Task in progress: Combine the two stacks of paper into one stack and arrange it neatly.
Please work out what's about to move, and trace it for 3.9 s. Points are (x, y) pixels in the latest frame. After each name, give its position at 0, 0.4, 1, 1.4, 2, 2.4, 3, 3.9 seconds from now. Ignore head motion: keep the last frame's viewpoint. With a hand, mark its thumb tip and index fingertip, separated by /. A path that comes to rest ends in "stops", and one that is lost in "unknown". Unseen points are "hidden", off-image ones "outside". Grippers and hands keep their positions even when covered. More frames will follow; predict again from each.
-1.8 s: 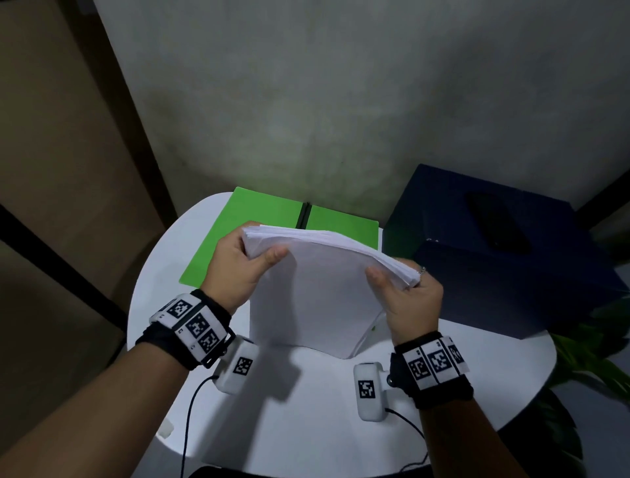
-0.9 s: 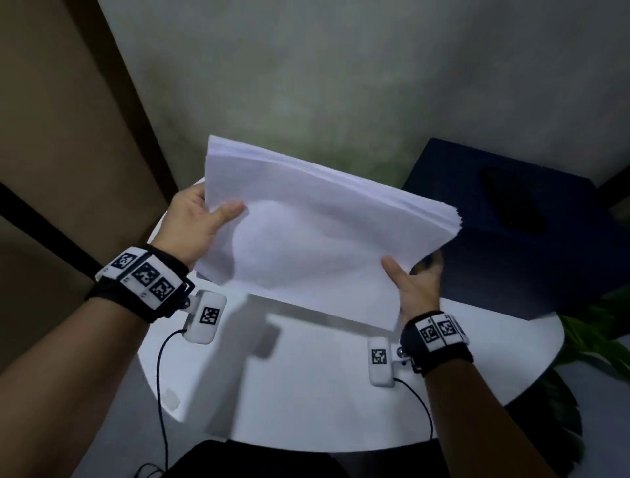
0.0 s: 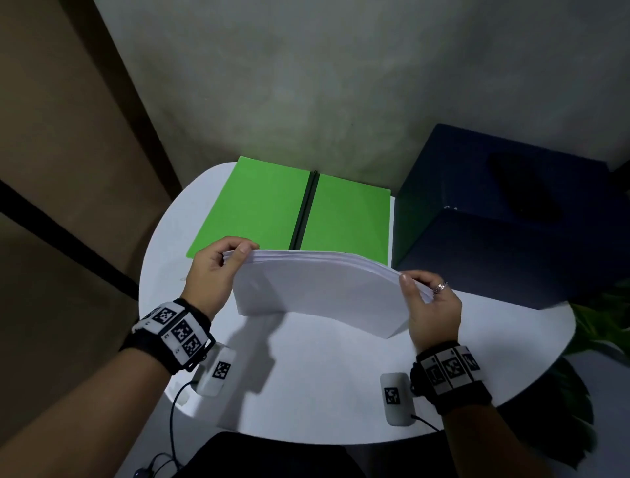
stack of white paper: (321, 289) (322, 289) (322, 288) (320, 299) (353, 238) (336, 270) (339, 269) (337, 275)
left hand: (248, 245)/(255, 250) (247, 245)/(256, 243) (270, 271)/(272, 247) (263, 275)/(262, 269) (303, 237)/(305, 228) (294, 258)/(282, 233) (280, 189)/(293, 186) (310, 263)/(296, 229)
right hand: (405, 278)/(407, 278) (411, 277)/(406, 271) (378, 294)/(391, 267) (388, 298)/(388, 290) (395, 258)/(439, 231) (372, 277)/(393, 260) (410, 236)/(420, 223) (368, 276)/(393, 248)

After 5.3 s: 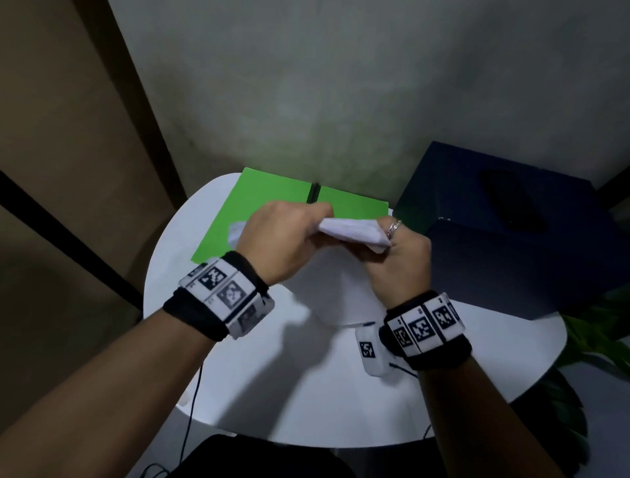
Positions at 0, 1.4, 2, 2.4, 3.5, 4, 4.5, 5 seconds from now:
stack of white paper: (330, 274) (328, 292) (328, 292) (326, 294) (355, 236) (342, 277) stops
left hand: (340, 237)/(325, 221) (256, 253)/(265, 257) (276, 269)/(275, 256) (275, 270)/(270, 262) (305, 239)/(306, 220) (301, 246)/(290, 228) (282, 209)/(300, 216) (331, 240)/(316, 241)
right hand: (344, 238)/(358, 230) (406, 288)/(408, 287) (388, 294)/(394, 282) (385, 296)/(384, 285) (392, 257)/(408, 243) (381, 260)/(406, 246) (416, 247)/(408, 239) (379, 263)/(411, 246)

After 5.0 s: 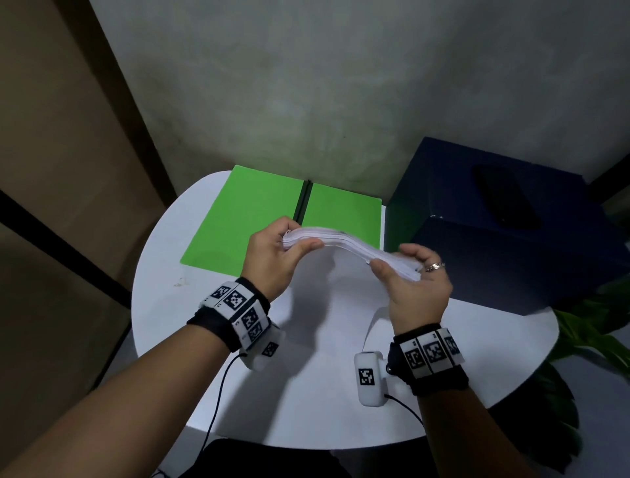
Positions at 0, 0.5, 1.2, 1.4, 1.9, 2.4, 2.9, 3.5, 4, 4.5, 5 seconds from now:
stack of white paper: (335, 276) (343, 273) (334, 275) (340, 273) (335, 278) (331, 279) (341, 278) (326, 269) (324, 271) stops
left hand: (320, 241)/(306, 243) (308, 253)/(296, 224) (311, 268)/(292, 243) (318, 268)/(297, 237) (303, 255)/(281, 230) (270, 216)/(280, 211) (304, 269)/(297, 238) (293, 268)/(273, 240) (286, 260)/(278, 245) (288, 268)/(265, 232) (294, 239)/(271, 208)
right hand: (369, 264)/(403, 247) (386, 261)/(394, 247) (366, 274)/(387, 259) (367, 271)/(387, 251) (383, 257)/(406, 243) (397, 264)/(414, 240) (384, 261)/(405, 257) (359, 287)/(374, 270) (351, 293)/(366, 275) (351, 285)/(380, 263) (370, 264)/(396, 240)

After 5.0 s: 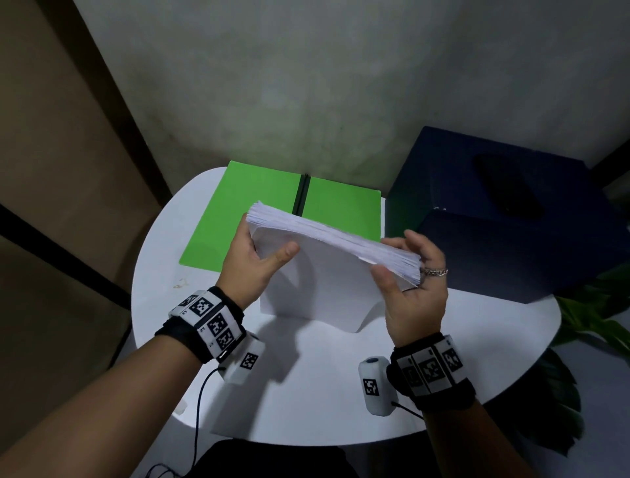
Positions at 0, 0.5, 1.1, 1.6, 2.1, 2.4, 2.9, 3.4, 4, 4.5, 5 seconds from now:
stack of white paper: (327, 273) (329, 267) (331, 277) (318, 272) (331, 280) (323, 288) (320, 336) (312, 317) (333, 265) (340, 273) (332, 277)
left hand: (297, 238)/(270, 206) (285, 220)/(283, 215) (300, 253)/(280, 233) (291, 237)/(286, 233) (259, 273)/(249, 258) (259, 288)/(255, 276) (270, 312)/(252, 315) (274, 292)/(273, 278) (294, 255)/(274, 223) (295, 262)/(285, 240) (289, 248)/(275, 232)
right hand: (376, 261)/(402, 236) (366, 262)/(383, 250) (356, 285)/(370, 274) (372, 293)/(383, 285) (394, 293)/(407, 287) (379, 310)/(390, 304) (376, 331)/(384, 324) (351, 311)/(387, 271) (365, 278)/(374, 259) (375, 291)/(385, 290) (360, 298)/(373, 286)

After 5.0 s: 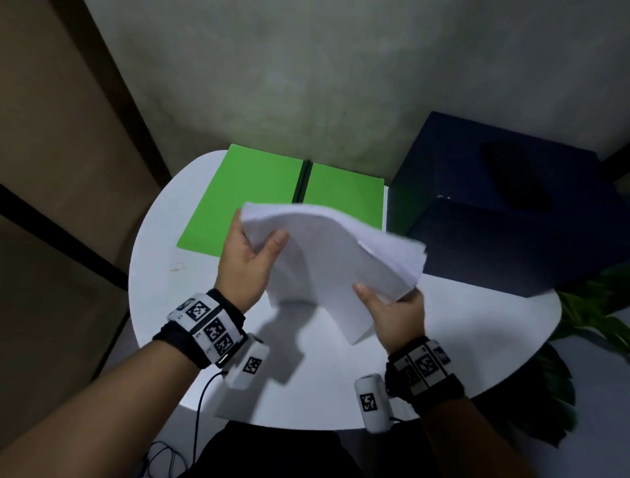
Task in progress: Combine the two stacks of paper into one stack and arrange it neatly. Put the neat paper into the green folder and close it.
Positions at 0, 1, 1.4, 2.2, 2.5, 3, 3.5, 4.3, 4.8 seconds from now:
stack of white paper: (330, 264) (328, 282) (330, 259) (330, 254) (326, 260) (283, 305) (280, 299) (313, 319) hidden
green folder with black spine: (299, 194) (299, 194) (292, 209) (293, 211) (273, 222) (232, 288) (225, 280) (286, 272) (295, 295)
left hand: (286, 233)/(273, 216) (301, 249)/(297, 251) (250, 234)/(208, 214) (221, 220)/(198, 210) (197, 216)/(184, 197) (133, 274)/(110, 242) (150, 241)/(149, 222) (303, 302)/(300, 278) (239, 296)/(230, 276)
right hand: (358, 286)/(372, 275) (355, 290)/(361, 277) (374, 270)/(376, 259) (383, 270)/(385, 260) (377, 266)/(380, 258) (326, 299)/(336, 296) (323, 291)/(342, 290) (342, 299)/(339, 300) (323, 325)/(334, 314)

